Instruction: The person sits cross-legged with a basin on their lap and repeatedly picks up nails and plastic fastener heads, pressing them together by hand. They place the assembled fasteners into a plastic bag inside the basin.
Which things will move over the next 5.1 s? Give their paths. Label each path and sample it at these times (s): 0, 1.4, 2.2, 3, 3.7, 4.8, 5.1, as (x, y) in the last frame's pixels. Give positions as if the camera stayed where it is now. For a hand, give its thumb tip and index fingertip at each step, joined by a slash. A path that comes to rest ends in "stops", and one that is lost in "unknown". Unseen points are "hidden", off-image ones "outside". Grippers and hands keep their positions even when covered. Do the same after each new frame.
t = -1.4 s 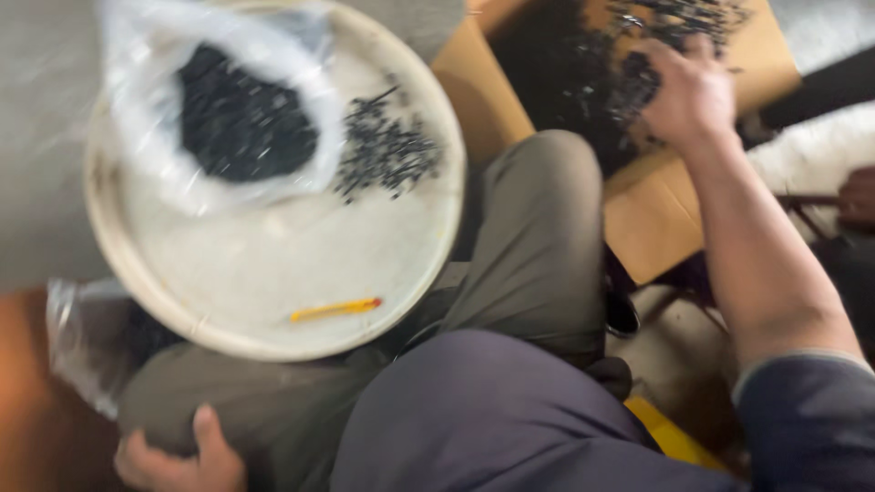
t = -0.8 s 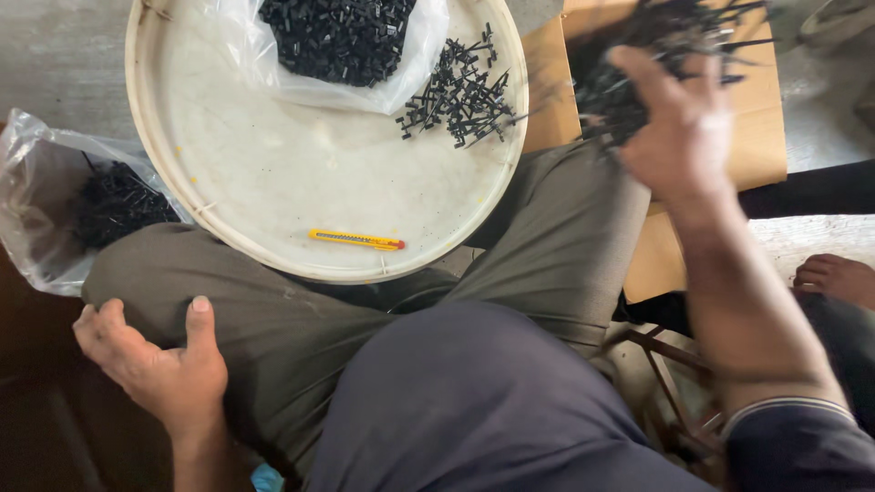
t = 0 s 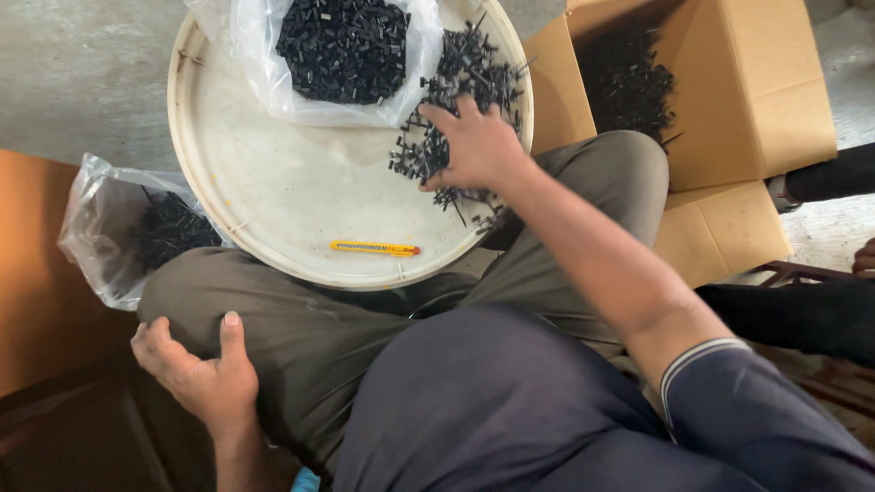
round white basin: (351, 109) (324, 162) (369, 179) (361, 135) (365, 127) stops
clear plastic bag of black fastener heads: (342, 52) (342, 52) (342, 52) (342, 52) (342, 52) (342, 52) (337, 29)
left hand: (236, 320)/(167, 324) (414, 262)/(393, 197) (434, 256)/(407, 225) (441, 250)/(412, 220) (324, 221)/(262, 210) (348, 194)/(283, 187) (314, 113)/(297, 123)
right hand: (429, 197)/(421, 109) (462, 193)/(468, 161) (449, 265)/(452, 261) (450, 278)/(455, 270) (506, 266)/(500, 215) (446, 217)/(460, 155) (448, 220)/(465, 160)

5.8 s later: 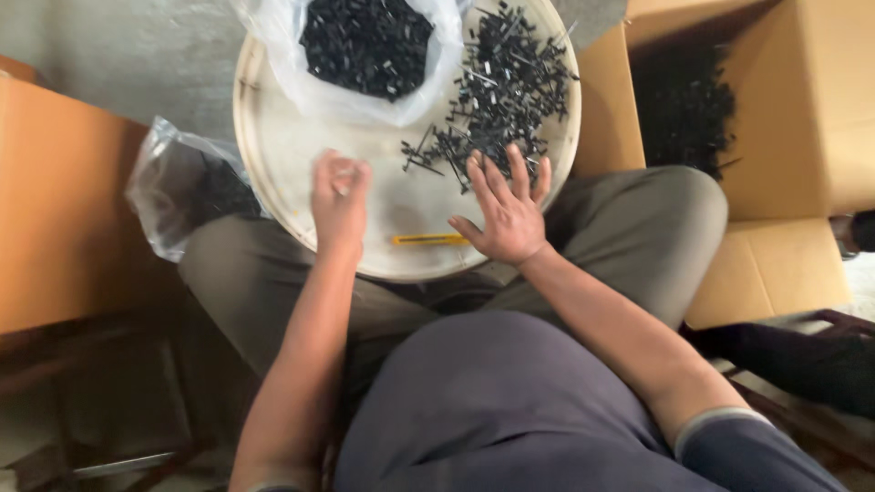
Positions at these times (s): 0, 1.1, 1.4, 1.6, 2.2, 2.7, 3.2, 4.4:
black plastic sprue with spike: hidden (389, 200) (401, 208) (404, 210) (419, 203) (394, 184) (397, 184) (400, 209)
left hand: (365, 164)/(343, 151) (401, 195)/(393, 196) (409, 204)/(401, 208) (411, 205)/(403, 210) (415, 212)/(408, 207) (394, 191)/(389, 188) (398, 193)/(393, 188) (405, 192)/(405, 208)
right hand: (452, 220)/(473, 161) (441, 196)/(432, 175) (430, 213)/(424, 196) (430, 213)/(425, 198) (449, 188)/(449, 193) (450, 202)/(444, 198) (456, 198)/(448, 196) (436, 204)/(444, 200)

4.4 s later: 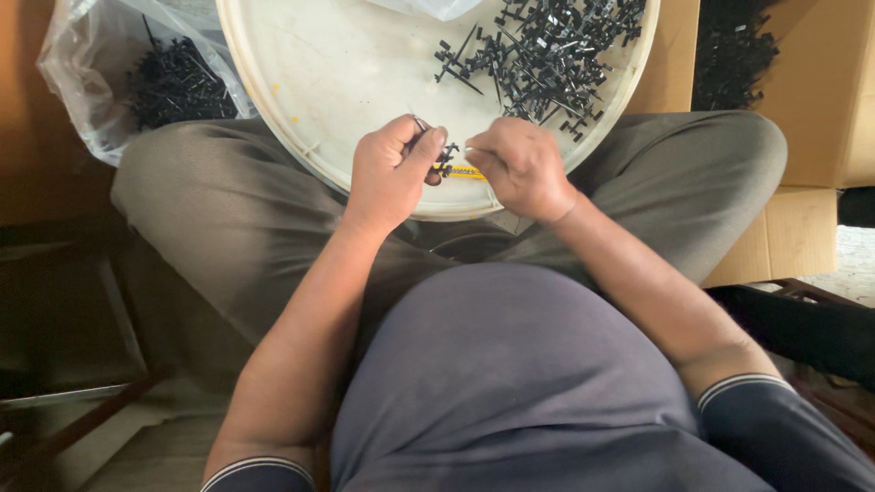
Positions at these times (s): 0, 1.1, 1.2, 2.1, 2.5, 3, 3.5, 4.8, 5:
black plastic sprue with spike: (440, 156) (456, 153) (448, 149) (450, 161) (357, 134) (309, 127) stops
black plastic sprue with spike: hidden hidden hidden hidden (469, 78) (483, 84) (482, 112) (472, 152) (492, 158)
left hand: (443, 132)/(437, 152) (454, 141)/(436, 155) (446, 134)/(428, 150) (450, 145)/(431, 159) (358, 111)/(346, 124) (453, 115)/(464, 79) (475, 129)/(468, 129) (469, 141)/(465, 143) (481, 162)/(469, 159)
right hand: (473, 150)/(481, 145) (481, 128)/(473, 141) (483, 138)/(471, 147) (451, 163)/(457, 172) (493, 137)/(495, 143) (521, 123)/(513, 137) (521, 117)/(506, 121) (489, 151)/(485, 142) (499, 152)/(493, 139)

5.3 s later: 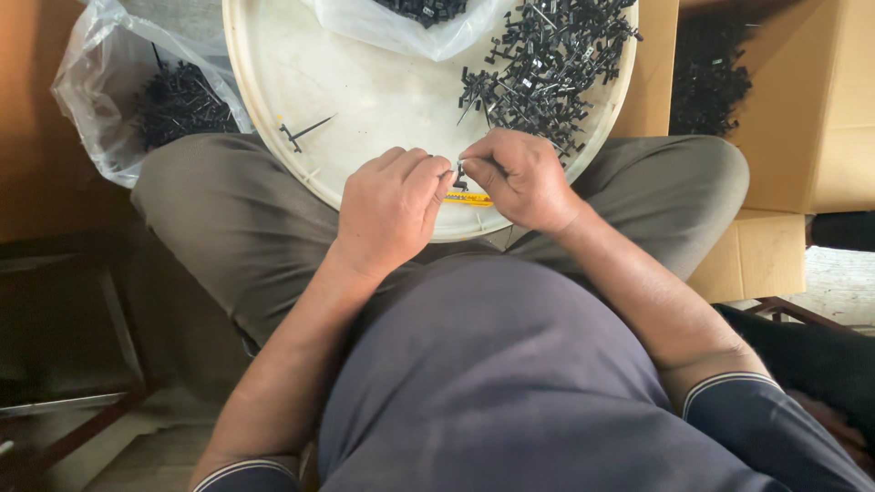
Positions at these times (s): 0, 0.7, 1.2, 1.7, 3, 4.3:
black plastic sprue with spike: (459, 174) (453, 163) (452, 165) (456, 167) (374, 143) (307, 99)
left hand: (453, 176)/(444, 169) (454, 164)/(443, 167) (447, 144)/(423, 171) (465, 163)/(444, 177) (373, 119)/(364, 147) (455, 137)/(449, 86)
right hand: (469, 162)/(473, 157) (459, 169)/(462, 170) (499, 158)/(486, 150) (460, 152)/(465, 160) (476, 150)/(483, 155) (545, 139)/(535, 167)

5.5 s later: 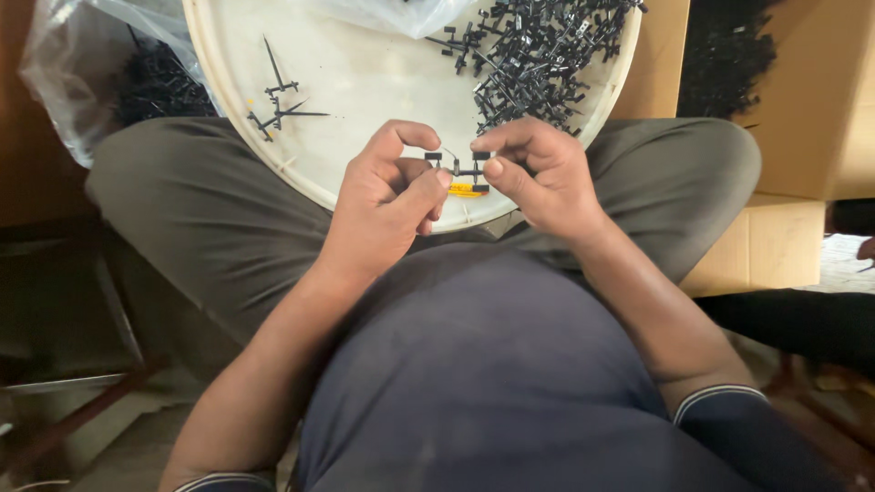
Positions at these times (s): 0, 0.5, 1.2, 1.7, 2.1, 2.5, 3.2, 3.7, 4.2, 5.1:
black plastic sprue with spike: (458, 171) (460, 171) (458, 172) (443, 166) (439, 159) (425, 179) (455, 175) (447, 174) (438, 182) (319, 99)
left hand: (445, 174)/(440, 149) (449, 181)/(448, 170) (453, 174)/(447, 157) (446, 186)/(438, 183) (441, 172)/(428, 171) (425, 144)/(418, 177) (450, 161)/(422, 188) (447, 160)/(424, 183) (436, 150)/(415, 180) (441, 90)/(453, 52)
right hand: (490, 167)/(485, 147) (484, 153)/(486, 158) (477, 160)/(486, 156) (498, 141)/(496, 154) (483, 154)/(479, 168) (466, 171)/(477, 167) (465, 164)/(471, 159) (490, 151)/(481, 159) (459, 182)/(468, 180) (610, 146)/(591, 153)

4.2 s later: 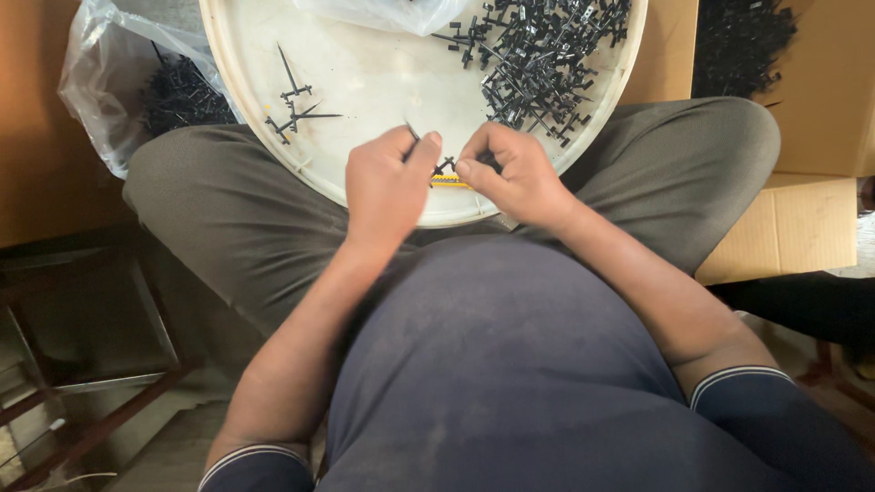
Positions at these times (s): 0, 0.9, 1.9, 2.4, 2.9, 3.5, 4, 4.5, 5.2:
black plastic sprue with spike: (440, 168) (327, 97) stops
black plastic sprue with spike: hidden (477, 59) (476, 67) (472, 56) (443, 127) (456, 152) (469, 138) (447, 136) (420, 137)
black plastic sprue with four heads: hidden hidden hidden hidden (463, 135) (454, 100) stops
left hand: (436, 137)/(418, 167) (440, 83)/(450, 48) (469, 100)/(468, 90) (480, 80)/(479, 70) (438, 119)/(436, 119) (436, 132)/(442, 142) (452, 144)/(450, 136) (441, 136)/(440, 131) (406, 111)/(414, 134)
right hand: (460, 166)/(468, 164) (599, 122)/(582, 129) (584, 111)/(563, 131) (570, 123)/(548, 141) (534, 126)/(514, 149) (495, 137)/(490, 129) (476, 120)/(488, 131) (503, 117)/(498, 130) (492, 128)/(492, 134)

